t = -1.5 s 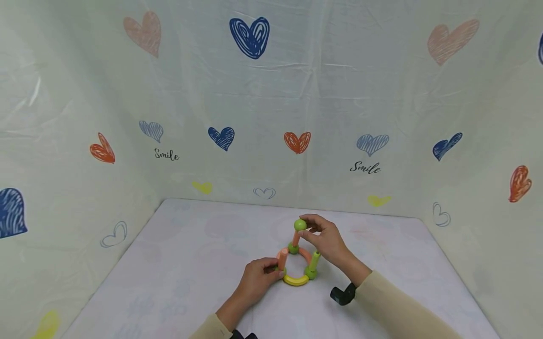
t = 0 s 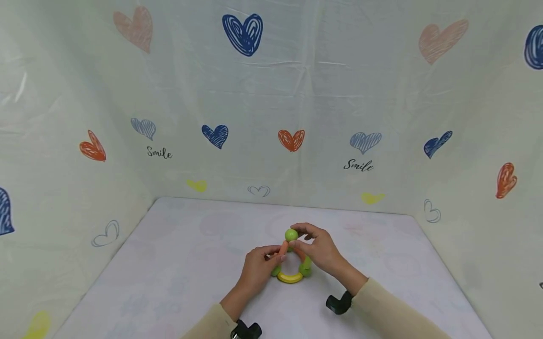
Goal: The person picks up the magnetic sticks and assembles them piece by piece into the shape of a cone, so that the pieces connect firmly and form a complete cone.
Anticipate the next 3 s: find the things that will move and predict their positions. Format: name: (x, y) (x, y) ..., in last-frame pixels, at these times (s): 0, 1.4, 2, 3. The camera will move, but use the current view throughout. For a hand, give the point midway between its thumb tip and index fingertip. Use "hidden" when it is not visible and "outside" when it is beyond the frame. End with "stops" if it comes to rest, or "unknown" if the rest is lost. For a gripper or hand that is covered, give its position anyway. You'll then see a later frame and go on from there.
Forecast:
left hand: (283, 255) (286, 238) (292, 237) (291, 237)
right hand: (287, 238) (296, 243) (306, 258) (295, 254)

